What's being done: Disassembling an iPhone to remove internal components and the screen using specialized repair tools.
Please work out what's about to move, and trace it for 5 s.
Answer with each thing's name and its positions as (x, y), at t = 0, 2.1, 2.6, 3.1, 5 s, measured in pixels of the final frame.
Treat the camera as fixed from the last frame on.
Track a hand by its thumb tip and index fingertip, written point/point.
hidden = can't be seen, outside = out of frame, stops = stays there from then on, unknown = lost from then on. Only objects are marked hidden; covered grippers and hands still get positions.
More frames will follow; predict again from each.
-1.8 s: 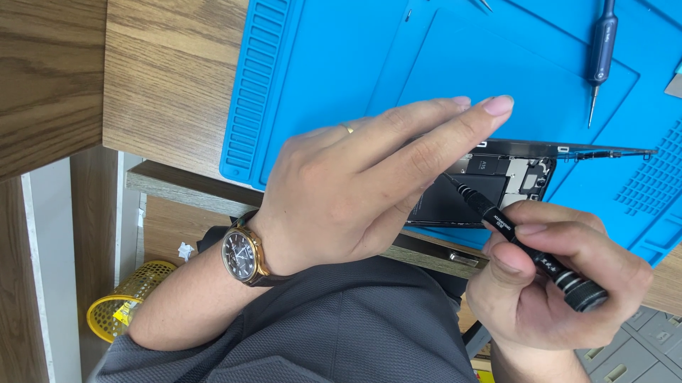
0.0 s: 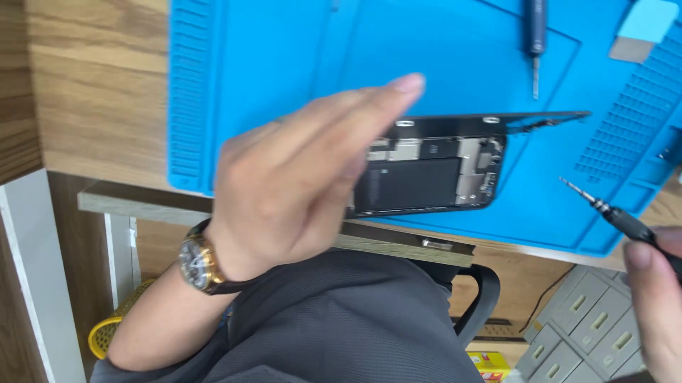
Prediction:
opened black iPhone: (426, 170) (387, 160) (397, 162) (398, 157) (384, 138)
left hand: (346, 139)/(401, 100) (328, 128)/(383, 85) (342, 127)/(393, 82) (334, 125)/(393, 78) (343, 109)/(388, 64)

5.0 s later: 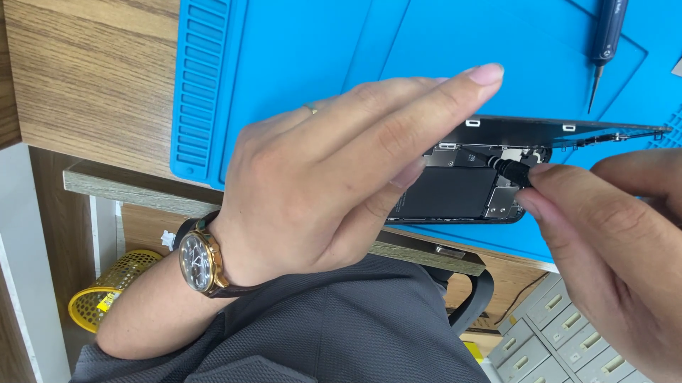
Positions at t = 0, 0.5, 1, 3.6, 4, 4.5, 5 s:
opened black iPhone: (460, 178) (455, 177) (471, 181) (518, 203) (517, 193) (513, 191) (510, 192)
silver tweezers: hidden hidden hidden (495, 279) (489, 254) (486, 251) (469, 242)
small metal cover plate: (442, 157) (442, 157) (442, 157) (442, 157) (442, 157) (442, 157) (469, 165)
left hand: (411, 134)/(482, 88) (402, 131)/(474, 96) (412, 135)/(490, 95) (444, 173)/(522, 108) (435, 150)/(517, 97) stops

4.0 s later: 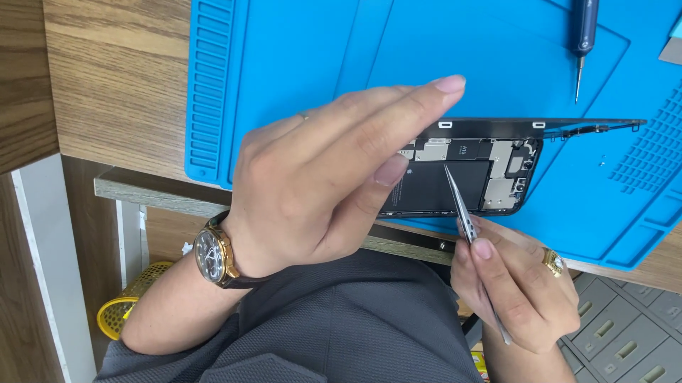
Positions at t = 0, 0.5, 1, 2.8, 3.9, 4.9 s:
opened black iPhone: (452, 173) (449, 172) (448, 173) (428, 170) (399, 150) (511, 196)
silver tweezers: (474, 245) (472, 242) (454, 233) hidden (654, 201) (654, 201)
small metal cover plate: (432, 152) (432, 152) (427, 156) (577, 183) stops
left hand: (385, 142)/(443, 96) (384, 144)/(444, 100) (385, 145)/(442, 99) (374, 140)/(429, 92) (364, 136)/(415, 94) (475, 165)/(476, 150)
right hand: (461, 238)/(478, 243) (457, 233)/(476, 240) (445, 238)/(451, 250) (540, 217)/(551, 193) (438, 169)/(425, 176) (488, 279)/(448, 243)

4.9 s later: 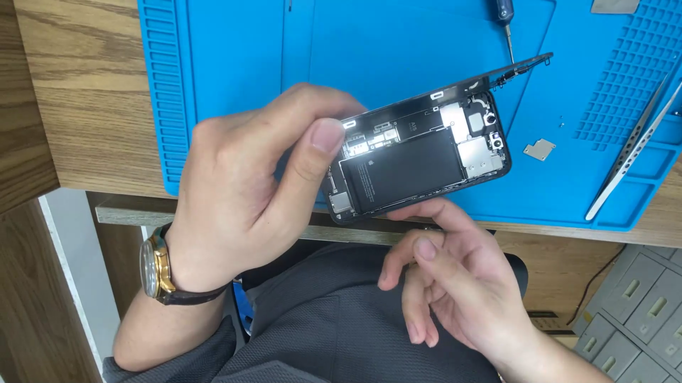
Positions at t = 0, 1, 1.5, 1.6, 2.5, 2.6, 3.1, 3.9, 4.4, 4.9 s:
opened black iPhone: (413, 157) (453, 232) (342, 149) (326, 145) (331, 120) (327, 118) (326, 118) (315, 116) (310, 116) (304, 109)
yellow needle-tip squeeze bottle: hidden hidden hidden hidden (547, 118) (540, 113) (543, 115) (521, 111) (546, 108) (548, 103)
left hand: (330, 128)/(360, 119) (362, 367)/(395, 125) (322, 316)/(296, 79) (323, 291)/(287, 67) (333, 260)/(286, 77) (329, 262)/(282, 75) (322, 261)/(275, 76) (313, 259)/(268, 74) (311, 254)/(274, 79) (303, 242)/(269, 69)
right hand: (422, 241)/(392, 216) (460, 288)/(442, 309) unknown

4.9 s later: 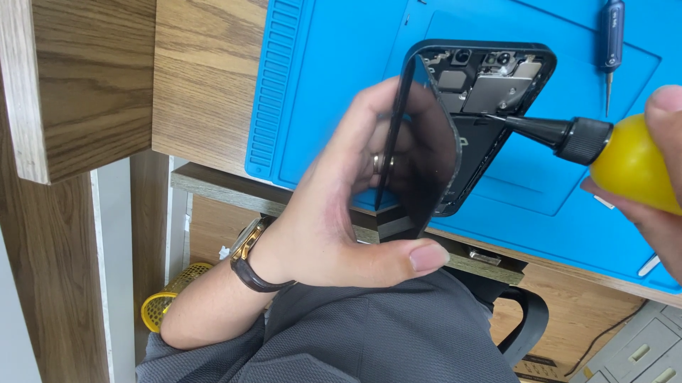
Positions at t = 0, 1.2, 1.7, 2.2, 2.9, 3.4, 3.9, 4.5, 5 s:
opened black iPhone: (464, 132) (464, 129) (460, 125) (427, 118) (416, 144) (420, 160) (402, 200) (393, 200) (392, 200)
yellow needle-tip squeeze bottle: (627, 155) (651, 141) (644, 178) (635, 228) (566, 246) (571, 266) (550, 280) (558, 290) (542, 281)
left hand: (439, 253)/(425, 88) (440, 245)/(435, 94) (435, 240)/(431, 93) (390, 199)/(400, 72) (385, 194)/(392, 88) (388, 246)/(385, 122) (392, 299)/(406, 242) (386, 294)/(391, 237) (390, 310)/(370, 315)
right hand: (593, 189)/(627, 120) (608, 173)/(657, 89) unknown

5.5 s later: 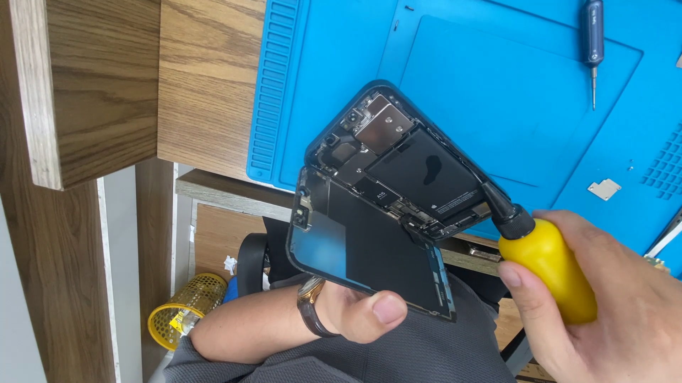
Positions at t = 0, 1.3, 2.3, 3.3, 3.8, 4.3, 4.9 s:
opened black iPhone: (391, 194) (396, 186) (397, 184) (385, 153) (454, 157) (429, 278) (399, 234)
yellow needle-tip squeeze bottle: (543, 261) (575, 254) (577, 246) hidden hidden hidden hidden
light blue pry tool with metal blade: outside outside outside outside outside outside (478, 242)
left hand: (399, 298)/(416, 246) (391, 275)/(386, 212) (388, 264)/(372, 192) (349, 214)/(351, 123) (421, 196)/(422, 123) (409, 342)/(401, 242) (395, 313)/(402, 215)
right hand: (496, 268)/(537, 219) (522, 273)/(578, 202) (523, 266)/(574, 198) unknown

